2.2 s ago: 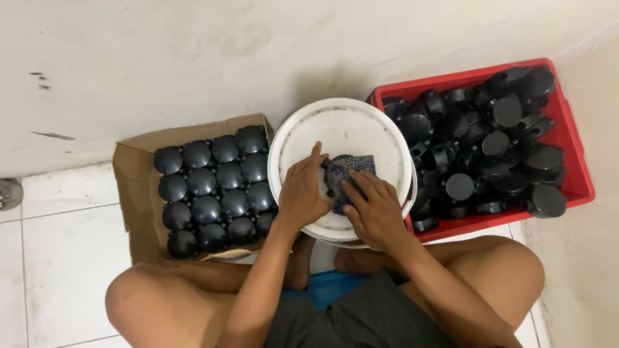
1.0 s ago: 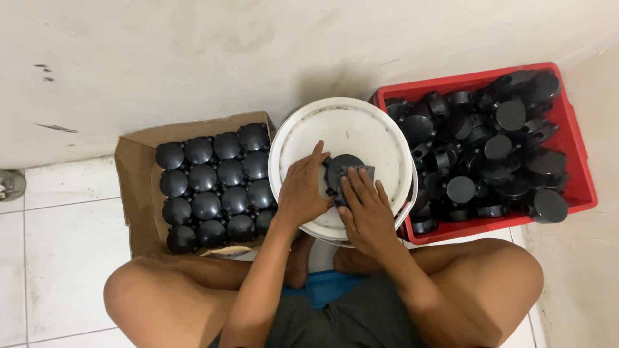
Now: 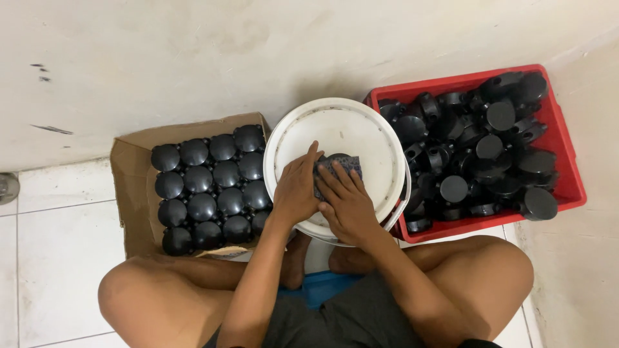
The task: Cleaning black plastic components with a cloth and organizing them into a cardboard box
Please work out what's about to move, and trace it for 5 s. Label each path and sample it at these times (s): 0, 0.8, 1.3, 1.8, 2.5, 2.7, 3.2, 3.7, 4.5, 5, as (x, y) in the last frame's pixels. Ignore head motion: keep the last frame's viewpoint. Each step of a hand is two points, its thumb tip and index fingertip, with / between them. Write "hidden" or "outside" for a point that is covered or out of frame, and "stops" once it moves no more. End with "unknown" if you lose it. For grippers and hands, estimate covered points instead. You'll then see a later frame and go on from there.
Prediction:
dark patterned cloth: (338, 174) (356, 188) (354, 177) (357, 170) (341, 173) (335, 172) (337, 177) (348, 170) (343, 164) (337, 169)
right hand: (316, 204)/(315, 178) (331, 208)/(347, 177) (334, 195)/(345, 166) (358, 172)/(355, 169) (357, 152)/(366, 161) (344, 167)/(347, 157) (342, 191)/(337, 173) (359, 172)/(361, 166) (370, 158)/(373, 143) (327, 189)/(331, 166)

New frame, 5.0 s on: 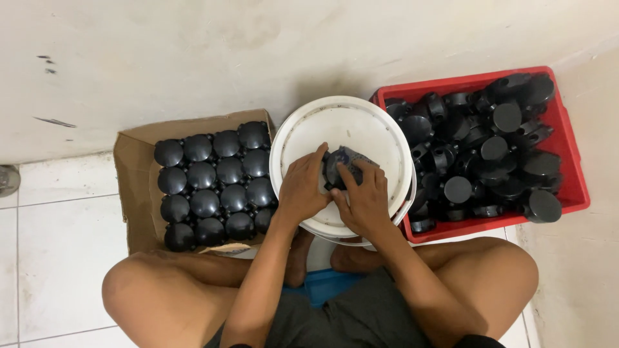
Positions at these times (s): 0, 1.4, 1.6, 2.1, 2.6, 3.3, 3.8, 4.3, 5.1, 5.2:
right hand: (335, 187)/(340, 163) (334, 197)/(338, 167) (331, 200)/(336, 171) (326, 197)/(331, 165) (333, 191)/(339, 164) (336, 208)/(339, 176) (326, 209)/(331, 175) (326, 201)/(328, 167) (335, 207)/(339, 176) (337, 198)/(341, 168)

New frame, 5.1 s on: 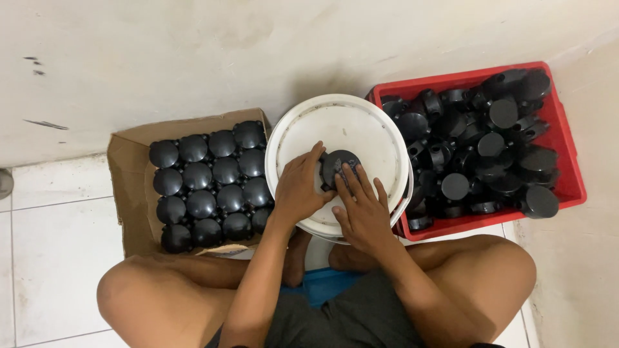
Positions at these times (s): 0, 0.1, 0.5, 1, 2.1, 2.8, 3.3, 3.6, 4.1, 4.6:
dark patterned cloth: (345, 176) (351, 168) (339, 173) (335, 177) (339, 164) (348, 170) (390, 135) (344, 166) (336, 168) (339, 164)
right hand: (331, 207)/(335, 176) (334, 198)/(338, 167) (326, 206)/(328, 173) (320, 203)/(321, 172) (341, 172)/(336, 158) (342, 166)/(340, 159) (370, 159)/(369, 156) (345, 201)/(347, 200) (339, 178)/(337, 152) (339, 179)/(337, 153)

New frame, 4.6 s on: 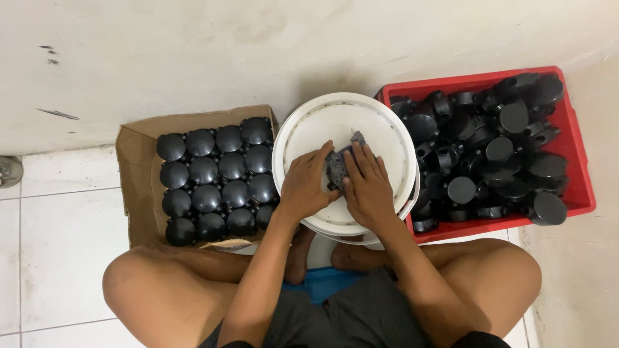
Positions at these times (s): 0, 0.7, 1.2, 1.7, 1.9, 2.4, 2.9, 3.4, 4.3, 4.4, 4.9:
dark patterned cloth: (346, 162) (350, 160) (354, 166) (350, 159) (344, 152) (356, 154) (346, 156) (367, 174) (369, 178) (367, 179) (372, 191)
left hand: (337, 192)/(330, 141) (336, 191)/(326, 140) (335, 192)/(328, 139) (329, 192)/(324, 141) (333, 194)/(327, 142) (339, 192)/(332, 149) (340, 194)/(336, 157) (341, 194)/(336, 155) (335, 185)/(335, 152) (331, 187)/(336, 153) (329, 189)/(340, 157)
right hand: (346, 178)/(345, 151) (333, 177)/(331, 154) (343, 183)/(349, 155) (327, 188)/(326, 161) (330, 162)/(331, 147) (360, 157)/(362, 154) (352, 158)/(349, 152) (367, 188)/(377, 173) (375, 183)/(369, 173) (373, 183)/(366, 172) (359, 182)/(356, 184)

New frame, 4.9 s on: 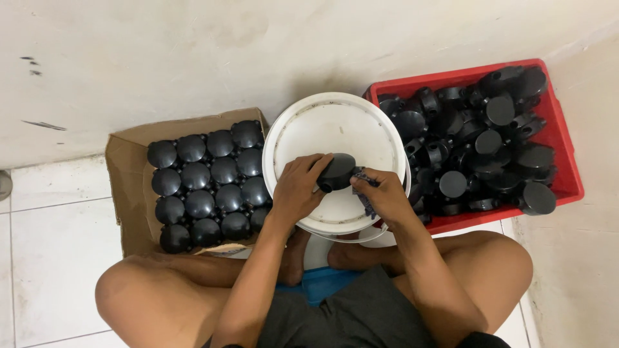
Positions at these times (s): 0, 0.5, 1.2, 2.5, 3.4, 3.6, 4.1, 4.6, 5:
dark patterned cloth: (365, 189) (366, 170) (343, 174) (351, 179) (337, 164) (334, 174) (342, 162) (335, 180) (342, 181)
left hand: (323, 188)/(332, 156) (330, 187)/(327, 162) (322, 188)/(326, 162) (339, 186)/(340, 167) (326, 182)/(328, 161) (321, 182)/(324, 158) (324, 183)/(326, 156) (328, 179)/(331, 160) (326, 179)/(334, 163)
right hand: (352, 179)/(348, 182) (353, 183)/(350, 168) (327, 205)/(333, 172) (352, 186)/(353, 197) (321, 194)/(323, 162) (323, 206)/(326, 176) (337, 181)/(334, 164) (335, 191)/(332, 180) (339, 196)/(340, 195)

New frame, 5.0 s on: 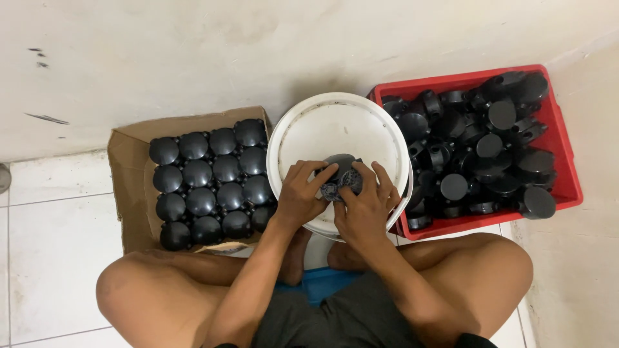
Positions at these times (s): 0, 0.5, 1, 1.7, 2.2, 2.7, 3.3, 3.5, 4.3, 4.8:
dark patterned cloth: (344, 183) (379, 163) (341, 169) (342, 168) (343, 163) (340, 159) (342, 160) (349, 171) (343, 155) (354, 172)
left hand: (328, 180)/(337, 164) (333, 181)/(326, 155) (335, 194)/(324, 147) (328, 194)/(321, 158) (333, 186)/(324, 153) (327, 187)/(325, 155) (332, 188)/(326, 155) (332, 187)/(325, 154) (338, 196)/(330, 153) (341, 198)/(327, 153)
right hand: (342, 198)/(343, 196) (370, 166)/(371, 158) (336, 184)/(342, 157) (322, 210)/(321, 176) (320, 200)/(321, 167) (320, 193)/(329, 157) (324, 192)/(334, 158) (327, 207)/(340, 172) (354, 156)/(348, 142) (357, 157)/(354, 180)

